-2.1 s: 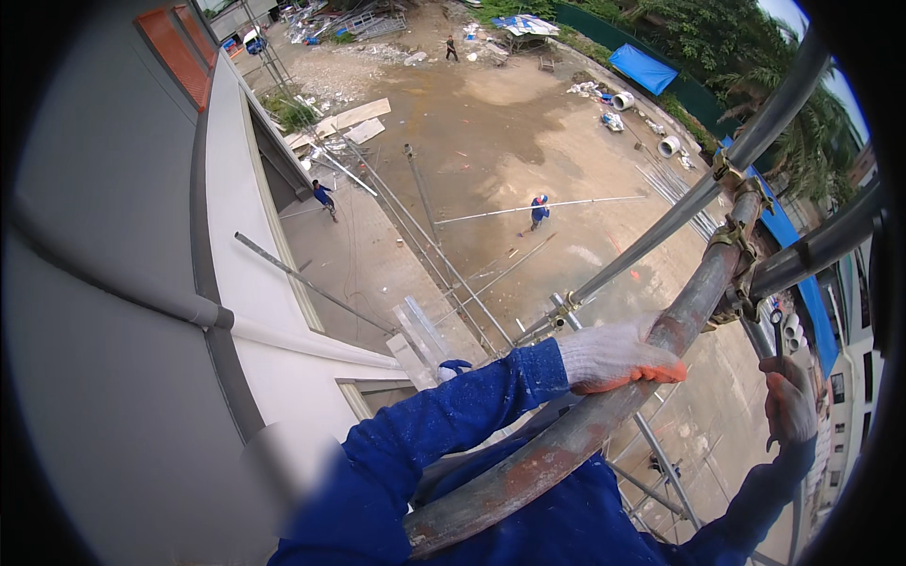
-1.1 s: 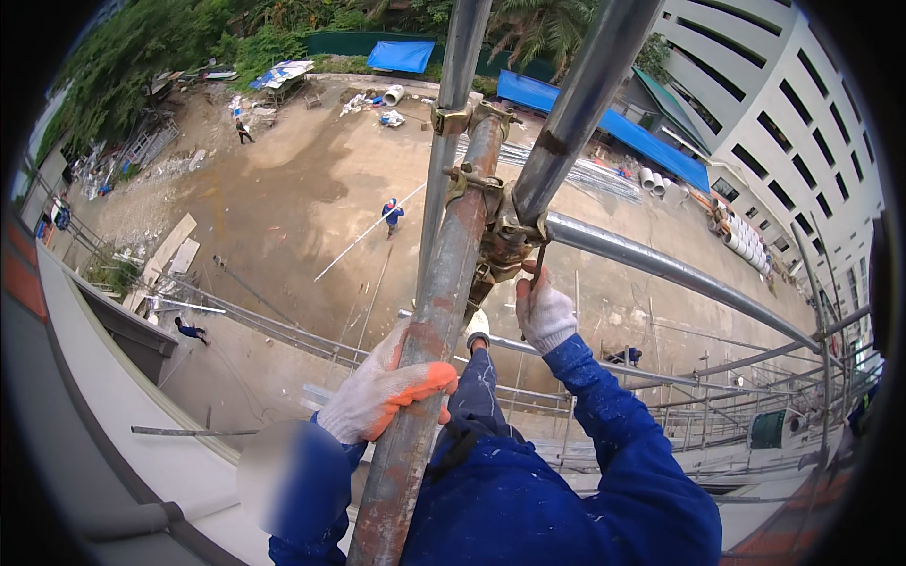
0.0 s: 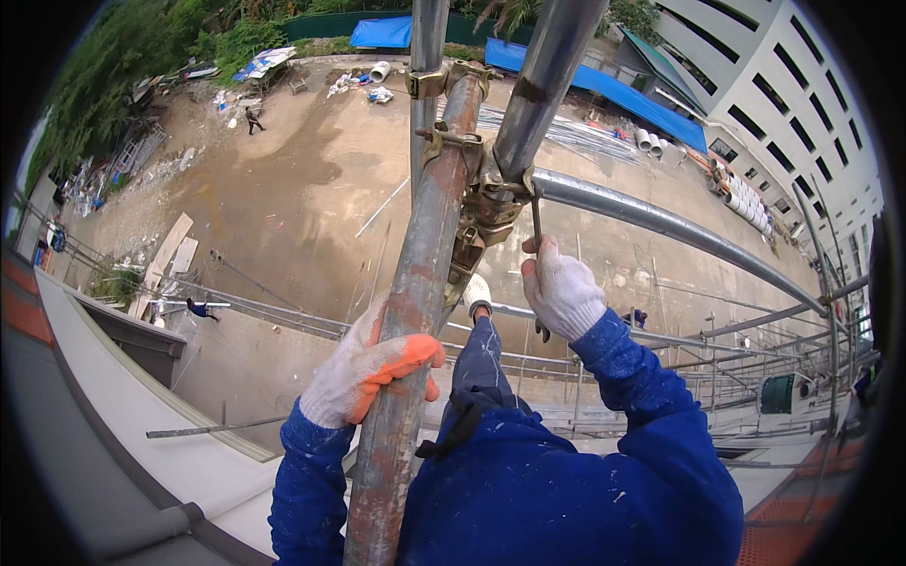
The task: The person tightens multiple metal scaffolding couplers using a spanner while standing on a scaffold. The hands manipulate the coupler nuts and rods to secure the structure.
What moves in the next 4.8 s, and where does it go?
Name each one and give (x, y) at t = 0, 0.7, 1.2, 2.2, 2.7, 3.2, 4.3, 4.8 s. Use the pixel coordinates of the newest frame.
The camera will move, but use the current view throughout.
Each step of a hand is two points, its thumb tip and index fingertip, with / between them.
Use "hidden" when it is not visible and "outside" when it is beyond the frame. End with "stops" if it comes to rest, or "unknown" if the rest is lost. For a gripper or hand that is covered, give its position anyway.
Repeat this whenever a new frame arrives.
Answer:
metal combination spanner: (538, 252) (560, 258) (604, 219) (537, 182) (530, 184) (544, 180) (575, 238) (518, 233)
left hand: (422, 337)/(419, 299) (421, 336)/(416, 299) (421, 334)/(415, 296) (367, 330)/(383, 343) (387, 346)/(383, 327) (416, 343)/(404, 303) (422, 333)/(421, 303) (414, 335)/(409, 303)
right hand: (529, 260)/(535, 240) (553, 264)/(541, 262) (577, 227)/(568, 237) (526, 181)/(513, 197) (524, 191)/(512, 191) (535, 188)/(525, 190) (546, 204)/(549, 225) (505, 229)/(510, 235)

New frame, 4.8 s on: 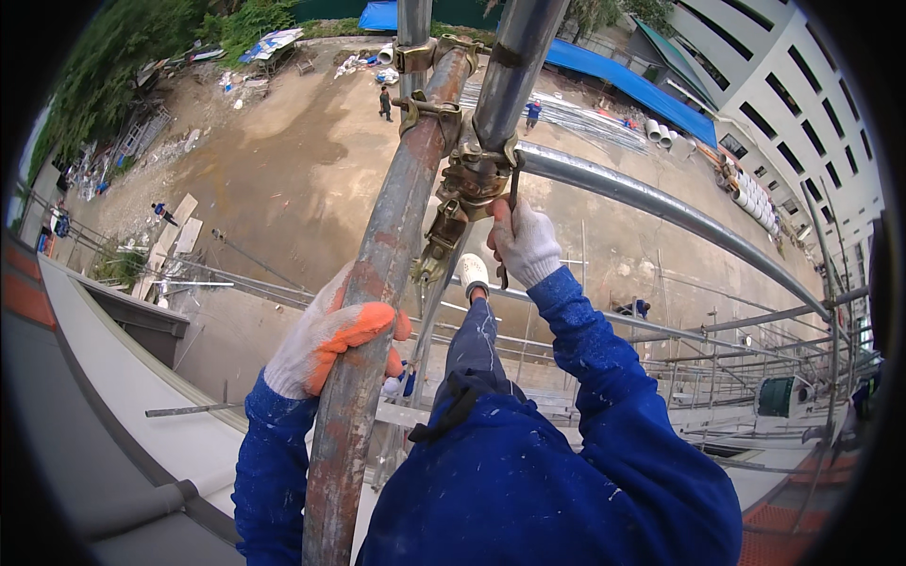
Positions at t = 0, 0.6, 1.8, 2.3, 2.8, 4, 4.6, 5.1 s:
metal combination spanner: (511, 209) (586, 211) (586, 195) (534, 216) (588, 207) (534, 139) (537, 158) (538, 153)
right hand: (497, 205)/(503, 212) (541, 184)/(540, 217) (541, 176)/(541, 208) (520, 205)/(516, 215) (545, 189)/(543, 222) (528, 156)/(514, 150) (534, 158)/(518, 159) (518, 166)/(513, 164)

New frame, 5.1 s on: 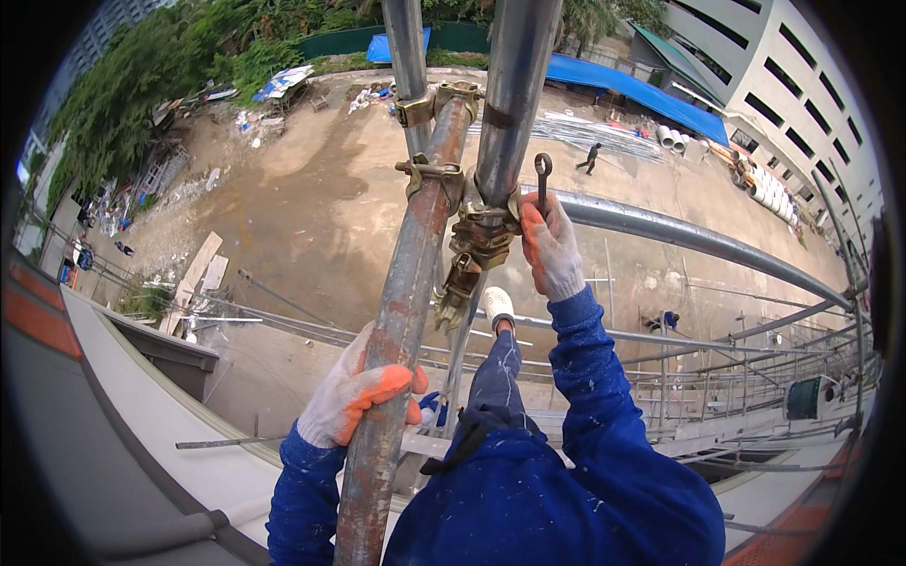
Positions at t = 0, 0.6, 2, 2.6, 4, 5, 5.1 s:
metal combination spanner: (542, 198) (534, 207) (513, 175) (515, 187) (500, 207) hidden hidden
left hand: (401, 366)/(404, 333) (401, 361)/(405, 334) (393, 373)/(382, 340) (512, 229)/(473, 163) (496, 232)/(478, 213) (500, 214)/(491, 194) (504, 222)/(495, 201)
right hand: (523, 213)/(519, 211) (522, 214)/(513, 208) (508, 184)/(521, 190) (528, 200)/(525, 205) (508, 215)/(516, 222) (555, 214)/(562, 223) (554, 215)/(561, 224)

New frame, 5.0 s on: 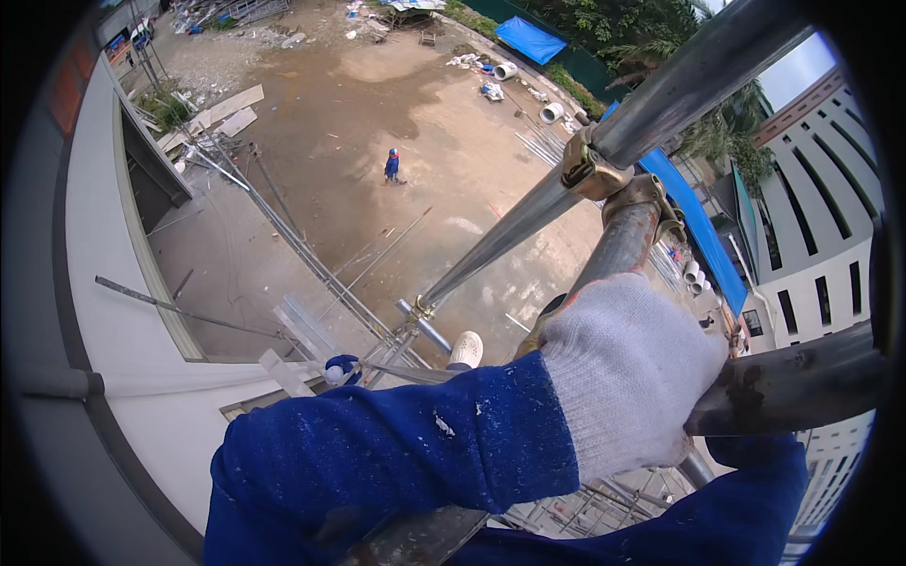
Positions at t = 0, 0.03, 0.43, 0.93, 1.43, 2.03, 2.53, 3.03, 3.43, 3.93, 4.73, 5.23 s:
metal combination spanner: hidden hidden hidden (614, 295) (617, 275) (612, 347) (617, 367) (612, 359) (623, 313) (620, 309) (654, 340) (703, 322)
left hand: (666, 411)/(666, 357) (660, 426)/(661, 370) (653, 427)/(648, 341) (766, 486)/(780, 339) (754, 384)/(736, 261) (753, 449)/(748, 296) (736, 522)/(777, 391) (762, 492)/(774, 373) (753, 479)/(762, 370) (731, 459)/(739, 354) (755, 451)/(740, 343) (732, 441)/(734, 340)
right hand: (658, 378)/(648, 382) (656, 379)/(646, 383) (629, 323)/(622, 324) (623, 319)/(621, 315) (615, 307)/(605, 303) (616, 381)/(582, 379) (627, 404)/(602, 410) (626, 384)/(595, 387) (640, 338)/(632, 329) (659, 320)/(649, 309) (692, 332)/(689, 320) (728, 292)/(718, 278)

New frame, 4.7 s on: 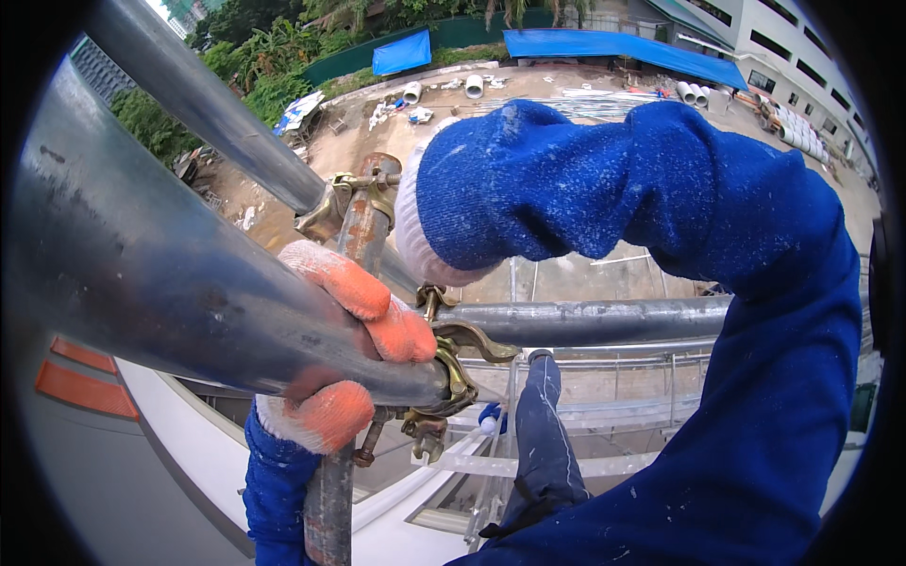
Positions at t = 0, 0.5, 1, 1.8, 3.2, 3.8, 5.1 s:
metal combination spanner: (436, 290) (457, 231) (453, 242) (452, 251) (410, 219) (411, 238) (409, 249)
left hand: (355, 410)/(369, 268) (368, 398)/(361, 274) (357, 437)/(366, 278) (385, 411)/(372, 281) (357, 407)/(349, 291) (356, 435)/(348, 306) (362, 424)/(374, 355)
right hand: (487, 238)/(484, 225) (443, 180)/(430, 180) (479, 99)/(433, 138) (500, 93)/(458, 158) (318, 113)/(321, 154) (301, 140)/(305, 177) (328, 150)/(318, 206)

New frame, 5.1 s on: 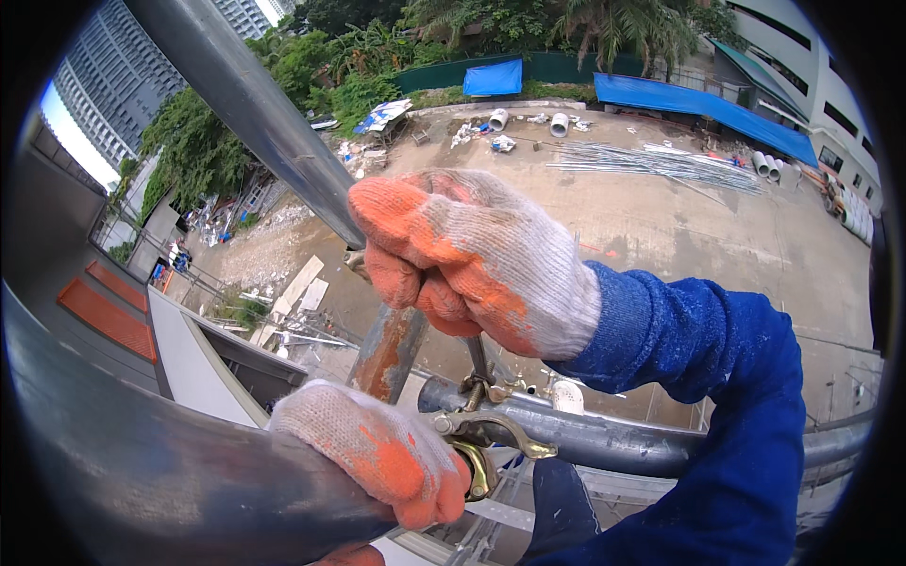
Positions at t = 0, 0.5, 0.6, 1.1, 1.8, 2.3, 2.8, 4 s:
metal combination spanner: (477, 351) (486, 346) (480, 324) (502, 296) (516, 300) (527, 290) (518, 327) (534, 318)
left hand: (366, 546)/(399, 478) (379, 565)/(405, 472) outside/(400, 462) (350, 524)/(388, 506) outside/(398, 476) outside/(417, 493) outside/(417, 547) (365, 563)/(418, 520)
right hand: (390, 190)/(367, 256) (367, 157)/(386, 280) (376, 134)/(382, 243) (409, 142)/(413, 201) (415, 182)/(411, 215) (425, 155)/(436, 210) (428, 179)/(423, 228) (583, 210)/(513, 240)

